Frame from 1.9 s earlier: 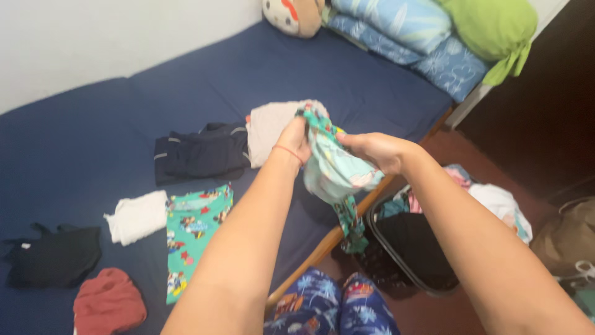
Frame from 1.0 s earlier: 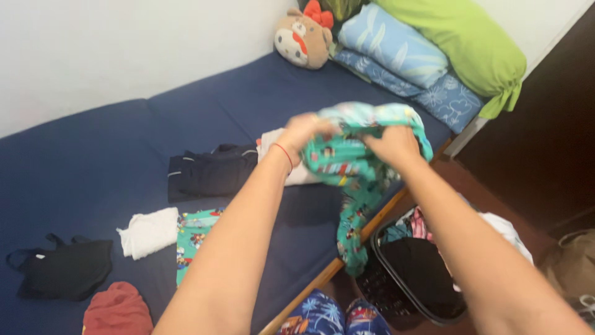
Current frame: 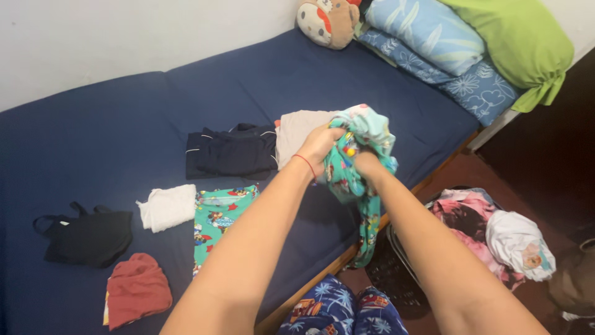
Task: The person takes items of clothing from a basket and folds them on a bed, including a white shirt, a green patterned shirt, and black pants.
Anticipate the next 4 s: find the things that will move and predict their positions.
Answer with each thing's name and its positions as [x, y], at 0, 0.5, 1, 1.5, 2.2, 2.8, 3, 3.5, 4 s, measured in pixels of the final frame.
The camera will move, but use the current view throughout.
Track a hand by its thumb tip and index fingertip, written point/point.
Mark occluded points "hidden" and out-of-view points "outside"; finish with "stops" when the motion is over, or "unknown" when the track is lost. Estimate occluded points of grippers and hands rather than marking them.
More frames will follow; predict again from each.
green cartoon-print pajama pants: [355, 156] [348, 160] [350, 163] [350, 159] [341, 172] [338, 185] [319, 181] [304, 174] [321, 183]
left hand: [348, 134]/[355, 130] [337, 139]/[346, 131] [338, 142]/[344, 135] [340, 139]/[348, 133] [328, 152]/[333, 144] [341, 150]/[343, 150] [290, 132]/[294, 140] [224, 156]/[229, 162] [305, 143]/[308, 147]
right hand: [347, 152]/[350, 145] [334, 177]/[335, 164] [352, 136]/[342, 135] [345, 143]/[340, 144] [331, 160]/[333, 156] [330, 150]/[326, 155] [320, 145]/[314, 149] [433, 90]/[425, 87] [356, 139]/[348, 132]

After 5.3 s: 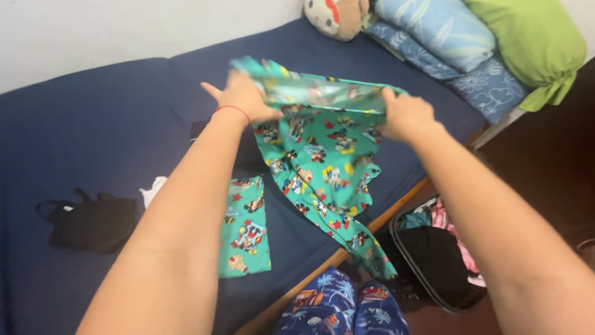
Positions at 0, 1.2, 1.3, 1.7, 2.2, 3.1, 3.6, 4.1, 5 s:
green cartoon-print pajama pants: [325, 154] [318, 164] [317, 157] [329, 154] [338, 173] [329, 141] [331, 129] [313, 135] [325, 131]
left hand: [277, 118]/[258, 101] [258, 123]/[236, 115] [247, 119]/[232, 112] [282, 120]/[278, 94] [333, 174]/[337, 161] [334, 65]/[355, 78] [269, 90]/[276, 93] [249, 52]/[250, 44] [253, 79]/[234, 56]
right hand: [377, 127]/[388, 97] [384, 137]/[375, 135] [394, 130]/[401, 126] [417, 104]/[401, 94] [333, 87]/[324, 84] [333, 150]/[326, 158] [400, 80]/[392, 78] [375, 97]/[368, 106] [389, 107]/[392, 107]

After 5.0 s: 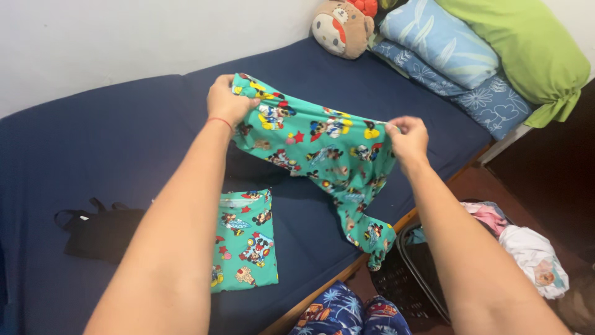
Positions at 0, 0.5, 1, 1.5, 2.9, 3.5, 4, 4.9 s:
green cartoon-print pajama pants: [325, 149] [293, 155] [329, 156] [333, 133] [323, 118] [356, 124] [333, 129] [327, 152]
left hand: [257, 100]/[239, 78] [286, 70]/[279, 28] [276, 98]/[272, 131] [311, 86]/[318, 91] [307, 26]/[263, 10] [297, 71]/[291, 85] [312, 46]/[321, 58] [310, 94]/[310, 71]
right hand: [388, 126]/[390, 125] [321, 192]/[320, 188] [356, 102]/[335, 105] [371, 71]/[349, 69] [401, 51]/[381, 52] [396, 48]/[376, 49] [396, 69]/[391, 62] [374, 107]/[382, 76]

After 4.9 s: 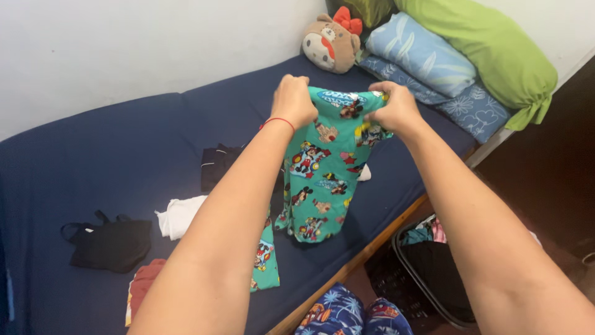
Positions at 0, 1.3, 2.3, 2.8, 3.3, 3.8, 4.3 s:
green cartoon-print pajama pants: [325, 158] [312, 216] [316, 206] [310, 206] [319, 204] [322, 204] [325, 207]
left hand: [307, 105]/[307, 83] [277, 216]/[273, 211] [373, 207]/[359, 190] [346, 184]/[344, 194] [307, 161]/[309, 167] [328, 198]/[329, 195] [317, 198]/[304, 185]
right hand: [368, 114]/[374, 85] [327, 190]/[327, 184] [375, 196]/[369, 194] [381, 212]/[381, 218] [371, 201]/[377, 202] stops

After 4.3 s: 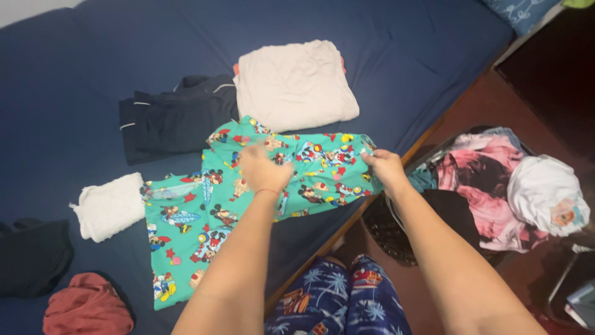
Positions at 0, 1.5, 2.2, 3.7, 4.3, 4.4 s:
green cartoon-print pajama pants: [296, 172] [290, 193] [288, 185] [256, 207] [274, 193] [274, 193]
left hand: [284, 163]/[264, 145] [351, 125]/[340, 104] [248, 135]/[249, 121] [245, 178]/[238, 158] [218, 199]/[181, 190] [209, 203]/[172, 203]
right hand: [363, 153]/[361, 158] [364, 92]/[347, 75] [373, 38]/[370, 33] [314, 163]/[306, 121] [301, 188]/[301, 152] [309, 209]/[309, 177]

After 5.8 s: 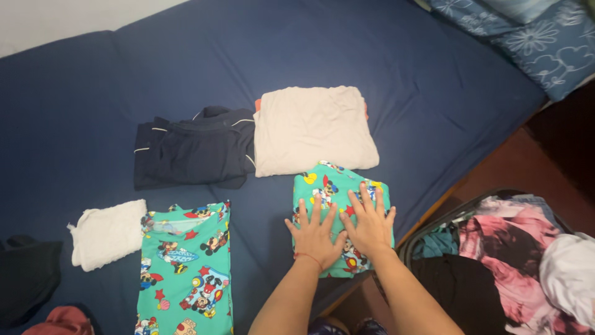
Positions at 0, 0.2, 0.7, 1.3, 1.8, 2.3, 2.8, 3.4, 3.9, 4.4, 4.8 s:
green cartoon-print pajama pants: [340, 216] [341, 218] [350, 228] [197, 269] [196, 276] [174, 273] stops
black pants: [456, 293] [456, 293] [456, 293] [456, 293] [456, 293] [456, 293] [452, 301] [515, 267] [329, 228] [330, 224] [326, 219]
left hand: [345, 236]/[334, 205] [345, 237]/[334, 203] [333, 217]/[329, 205] [137, 278]/[119, 254] [218, 279]/[200, 247] [407, 277]/[408, 234] [416, 295]/[412, 276] [442, 175]/[501, 188] [261, 221]/[262, 224] [275, 248]/[273, 229] [226, 178]/[215, 170]
right hand: [341, 216]/[351, 192] [340, 216]/[350, 191] [364, 209]/[381, 210] [218, 262]/[240, 237] [224, 299]/[220, 259] [440, 287]/[470, 281] [480, 279]/[490, 267] outside [383, 239]/[378, 237] [319, 242]/[332, 223] [430, 180]/[427, 175]

